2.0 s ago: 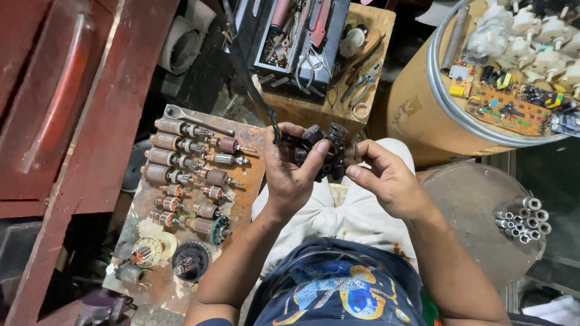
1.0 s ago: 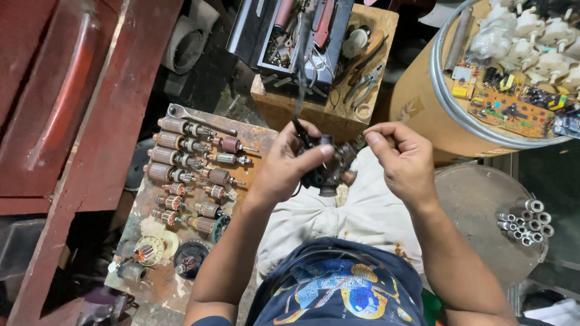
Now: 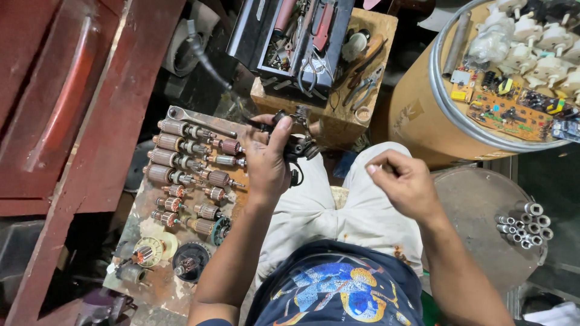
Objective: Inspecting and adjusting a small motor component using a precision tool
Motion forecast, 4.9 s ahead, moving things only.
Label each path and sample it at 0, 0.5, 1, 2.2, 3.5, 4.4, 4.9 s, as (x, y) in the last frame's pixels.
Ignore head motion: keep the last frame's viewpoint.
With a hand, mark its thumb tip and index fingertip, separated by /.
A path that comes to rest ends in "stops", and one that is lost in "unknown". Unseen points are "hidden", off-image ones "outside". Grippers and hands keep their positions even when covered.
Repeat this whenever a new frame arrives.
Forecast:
black motor stator with copper coils and cable: (293, 139) (331, 162) (306, 136) (309, 143) (299, 146) (317, 145) (325, 148)
left hand: (286, 119)/(275, 119) (326, 143)/(313, 133) (298, 118)/(291, 119) (317, 138)/(298, 125) (297, 127)/(293, 122) (311, 126)/(304, 123) (318, 132)/(311, 127)
right hand: (371, 169)/(368, 169) (367, 177)/(356, 163) (366, 168)/(363, 147) (445, 141)/(436, 149) (362, 159)/(358, 159) (352, 167)/(344, 135) (360, 154)/(353, 154)

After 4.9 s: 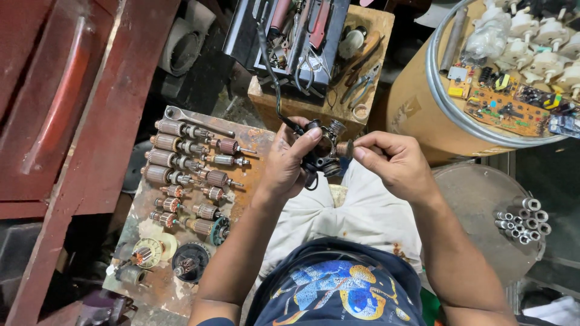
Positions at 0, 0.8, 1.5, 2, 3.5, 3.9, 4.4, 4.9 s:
black motor stator with copper coils and cable: (323, 148) (324, 162) (325, 165) (307, 144) (301, 141) (324, 155) (314, 141) (326, 158)
left hand: (315, 132)/(309, 127) (318, 132)/(342, 141) (320, 139)/(343, 142) (300, 120)/(304, 125) (291, 118)/(287, 121) (314, 136)/(306, 129) (309, 128)/(294, 122) (330, 146)/(310, 133)
right hand: (357, 153)/(351, 153) (343, 167)/(339, 163) (354, 162)/(351, 157) (362, 175)/(360, 174) (388, 143)/(386, 141) (358, 166)/(358, 139) (358, 178)/(354, 176) (394, 126)/(387, 126)

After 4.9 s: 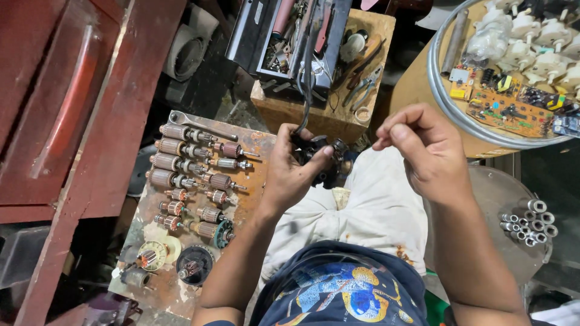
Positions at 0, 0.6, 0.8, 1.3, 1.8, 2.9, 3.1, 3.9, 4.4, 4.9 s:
black motor stator with copper coils and cable: (326, 161) (319, 148) (309, 142) (318, 147) (317, 150) (313, 154) (327, 159) (312, 145) (323, 150) (324, 155)
left hand: (329, 150)/(310, 137) (308, 136)/(294, 131) (299, 130)/(281, 128) (308, 135)/(289, 133) (302, 136)/(289, 137) (305, 133)/(299, 132) (327, 146)/(308, 137) (304, 129)/(293, 129) (319, 137)/(302, 131) (324, 140)/(306, 133)
right hand: (392, 129)/(385, 129) (363, 168)/(358, 167) (378, 172)/(373, 166) (349, 154)/(346, 140) (346, 151)/(344, 147) (353, 153)/(347, 152) (378, 138)/(373, 137) (369, 182)/(363, 181) (373, 174)/(367, 171) (376, 161)/(371, 157)

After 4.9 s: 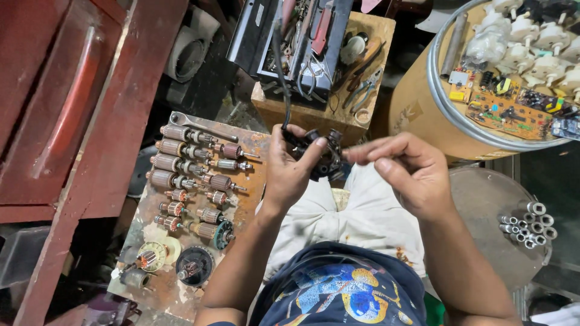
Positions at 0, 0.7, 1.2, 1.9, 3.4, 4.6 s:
black motor stator with copper coils and cable: (324, 156) (316, 149) (331, 169) (333, 164) (306, 144) (331, 155)
left hand: (324, 141)/(306, 134) (317, 136)/(298, 130) (334, 156)/(317, 142) (331, 151)/(312, 138) (298, 133)/(286, 129) (321, 136)/(307, 126)
right hand: (376, 162)/(371, 158) (386, 198)/(382, 193) (377, 148)/(371, 121) (382, 153)/(370, 125) (405, 150)/(415, 141) (367, 158)/(362, 149)

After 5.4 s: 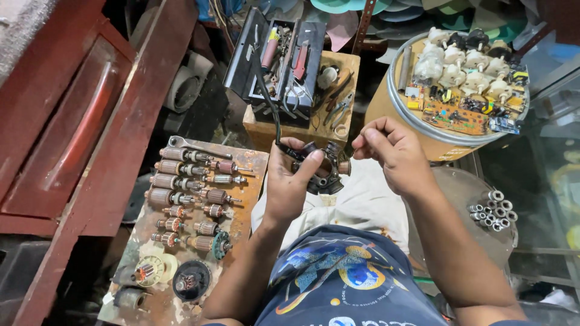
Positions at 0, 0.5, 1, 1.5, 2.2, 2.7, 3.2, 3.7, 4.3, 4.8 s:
black motor stator with copper coils and cable: (324, 167) (310, 153) (320, 155) (304, 154) (300, 147) (308, 145) (316, 153) (319, 149) (321, 155) (306, 145)
left hand: (317, 152)/(300, 145) (308, 140)/(290, 138) (312, 138)/(300, 135) (296, 132)/(287, 136) (286, 132)/(279, 136) (300, 130)/(288, 131) (309, 136)/(294, 133) (310, 132)/(295, 129) (312, 137)/(301, 134) (296, 125)/(289, 128)
right hand: (370, 131)/(363, 133) (379, 139)/(372, 141) (361, 139)/(355, 138) (357, 177)/(351, 175) (356, 171)/(350, 167) (371, 157)/(364, 152) (362, 136)/(355, 127) (360, 133)/(356, 125) (358, 139)/(353, 128) (354, 152)/(348, 141)

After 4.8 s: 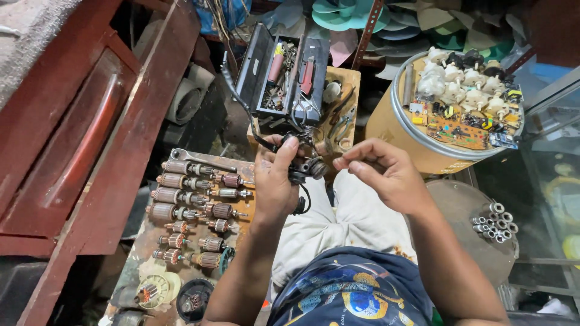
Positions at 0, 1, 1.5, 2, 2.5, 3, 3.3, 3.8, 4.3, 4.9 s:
black motor stator with copper coils and cable: (304, 159) (316, 172) (316, 174) (301, 170) (299, 171) (296, 165) (311, 186) (290, 175) (299, 172) (300, 172)
left hand: (292, 138)/(285, 140) (308, 157)/(292, 154) (307, 158)/(294, 154) (296, 156)/(281, 154) (293, 157)/(279, 156) (287, 153)/(273, 154) (305, 170)/(290, 162) (280, 156)/(274, 158) (292, 159)/(279, 160) (292, 158)/(280, 158)
right hand: (355, 166)/(348, 155) (364, 153)/(360, 139) (358, 159)/(354, 145) (360, 157)/(368, 149) (359, 156)/(361, 145) (334, 181)/(332, 178) (350, 154)/(346, 154) (339, 184)/(338, 186) (353, 190)/(348, 190) (357, 186)/(352, 183)

